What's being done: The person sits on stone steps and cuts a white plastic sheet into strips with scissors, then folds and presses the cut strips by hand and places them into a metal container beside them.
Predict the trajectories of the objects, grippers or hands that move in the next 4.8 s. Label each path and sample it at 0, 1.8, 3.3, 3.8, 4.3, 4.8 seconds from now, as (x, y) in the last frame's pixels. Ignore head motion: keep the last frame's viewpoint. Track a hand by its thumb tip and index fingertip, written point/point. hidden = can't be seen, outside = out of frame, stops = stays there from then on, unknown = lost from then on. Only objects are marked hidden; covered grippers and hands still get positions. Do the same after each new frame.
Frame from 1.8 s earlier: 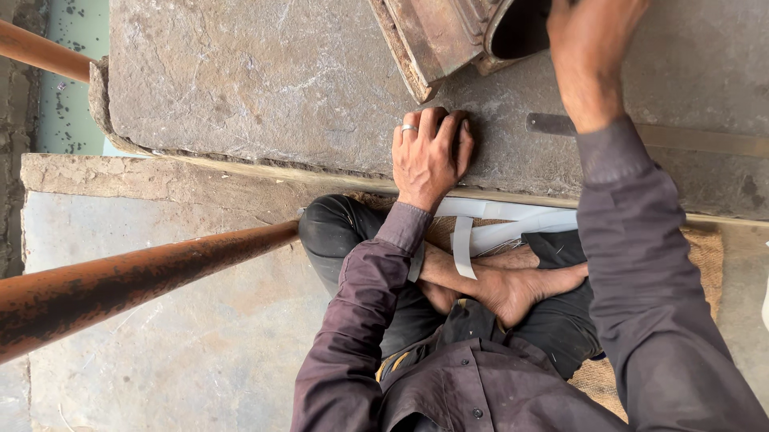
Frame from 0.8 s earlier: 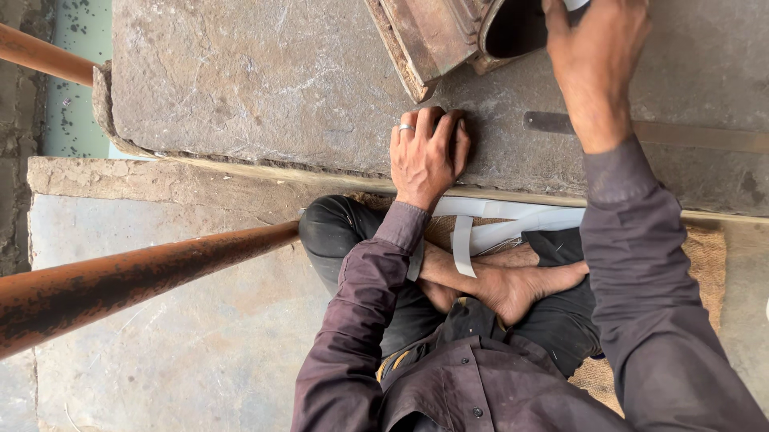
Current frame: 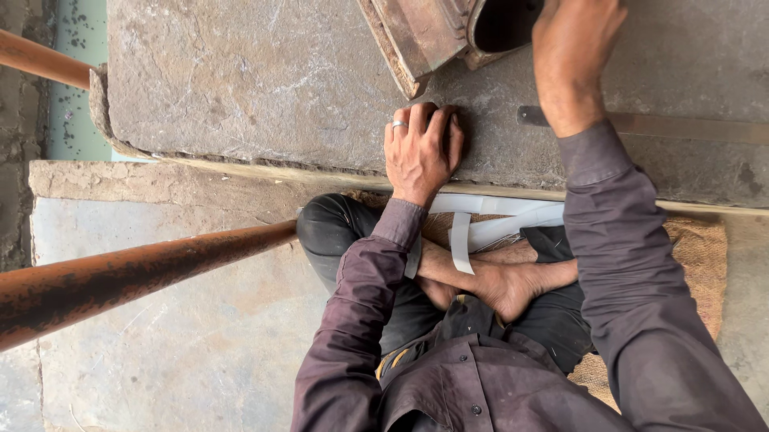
short white plastic strip: hidden hidden (510, 224) (519, 250) (532, 262) (533, 262)
left hand: (454, 119)/(448, 107) (451, 120)/(444, 107) (503, 244)/(485, 188) (513, 240)/(517, 229) (525, 259)/(526, 246) (527, 260)/(530, 245)

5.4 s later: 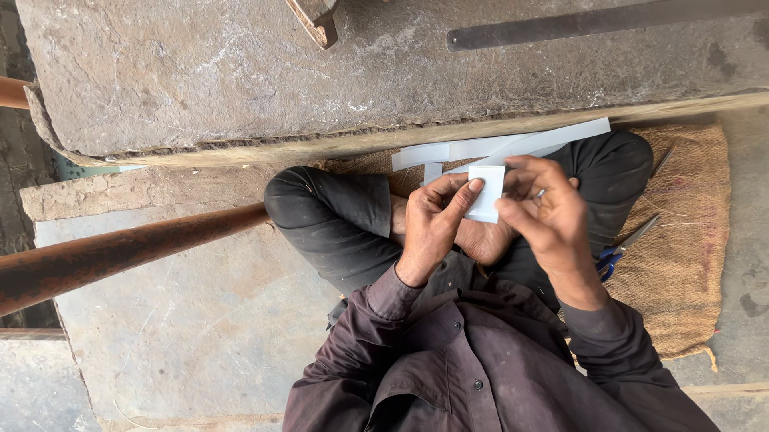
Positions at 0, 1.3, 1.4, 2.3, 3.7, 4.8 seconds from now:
short white plastic strip: (485, 193) (466, 145) (461, 147) (452, 130) (453, 143) (454, 140)
blue-handled scissors: (619, 250) (619, 252) (619, 252) (503, 238) (482, 235) (485, 237)
left hand: (478, 187)/(485, 179) (466, 198)/(466, 168) (465, 197)/(464, 164) (467, 200)/(467, 162) (470, 206)/(465, 159) (470, 206)/(466, 161)
right hand: (507, 197)/(512, 171) (598, 258)/(618, 252) (592, 263)/(620, 254) (508, 277)/(489, 229) (492, 273)/(467, 230) (484, 278)/(471, 234)

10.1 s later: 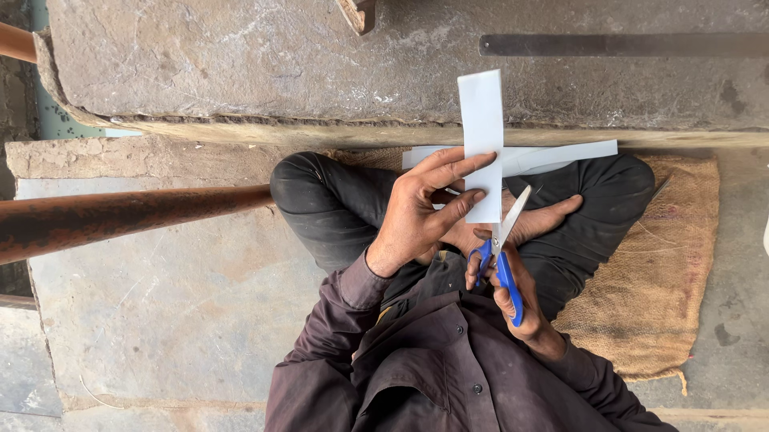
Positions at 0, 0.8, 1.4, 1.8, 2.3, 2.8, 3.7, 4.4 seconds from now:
short white plastic strip: (483, 145) (498, 163) (500, 160) (498, 161) (498, 163) (491, 169) (500, 193) (501, 195)
blue-handled scissors: (496, 247) (503, 243) (502, 241) (502, 239) (501, 239) (498, 244) (512, 237) (515, 234)
left hand: (479, 199)/(491, 158) (485, 218)/(504, 172) (484, 217)/(504, 171) (484, 218)/(503, 170) (484, 217)/(503, 170) (485, 189)/(492, 144) (494, 215)/(501, 168) (495, 217)/(501, 167)
right hand: (502, 287)/(481, 235) (496, 278)/(485, 237) (495, 275)/(484, 245) (490, 273)/(482, 250) (487, 271)/(481, 250) (491, 278)/(482, 244) (495, 265)/(493, 218) (492, 262)/(494, 220)

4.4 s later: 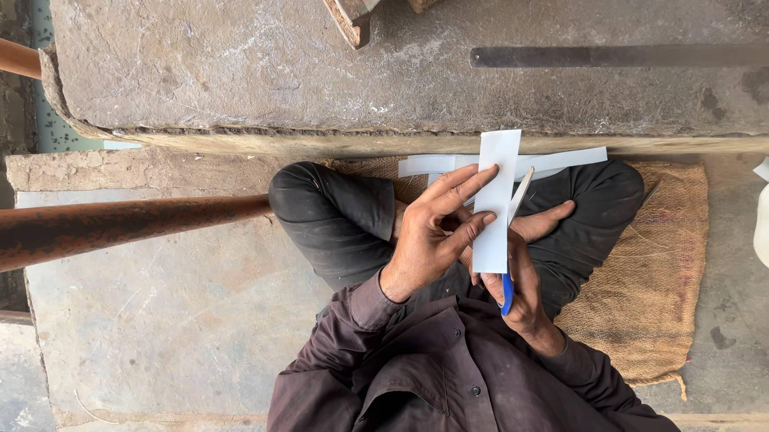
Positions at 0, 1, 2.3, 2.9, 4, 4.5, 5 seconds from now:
short white plastic strip: (494, 200) (496, 202) (495, 217) stops

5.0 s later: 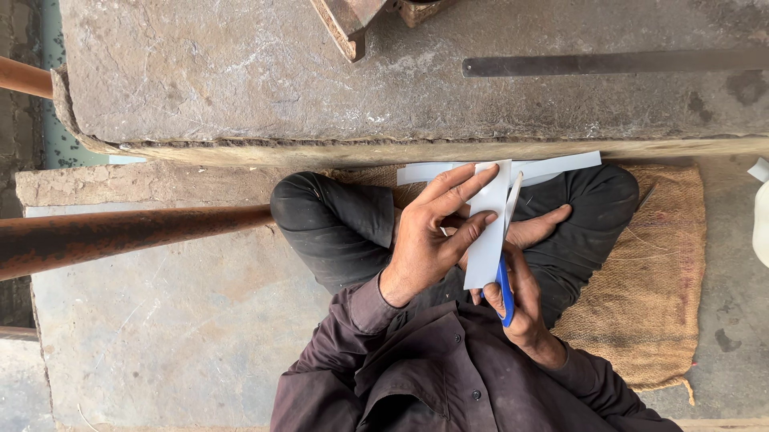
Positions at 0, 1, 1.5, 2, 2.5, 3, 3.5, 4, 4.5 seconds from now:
short white plastic strip: (488, 224) (477, 227) (471, 218) (471, 236) (478, 240) (481, 245) (481, 243) (477, 233) (438, 180)
blue-handled scissors: (502, 250) (499, 257) (492, 252) (489, 240) (494, 243) (497, 240) (499, 238) (528, 234) (626, 269)
left hand: (492, 223)/(492, 172) (469, 194)/(465, 151) (466, 185)/(463, 151) (481, 196)/(473, 196) (480, 197)/(469, 197) (483, 203)/(468, 203) (484, 199)/(472, 199) (474, 191)/(465, 193) (419, 135)/(419, 144)
right hand: (490, 281)/(484, 242) (480, 290)/(472, 249) (486, 292)/(466, 250) (483, 278)/(482, 229) (490, 284)/(485, 230) (487, 282)/(488, 229) (488, 279)/(487, 232) (508, 263)/(523, 223) (622, 270)/(629, 265)

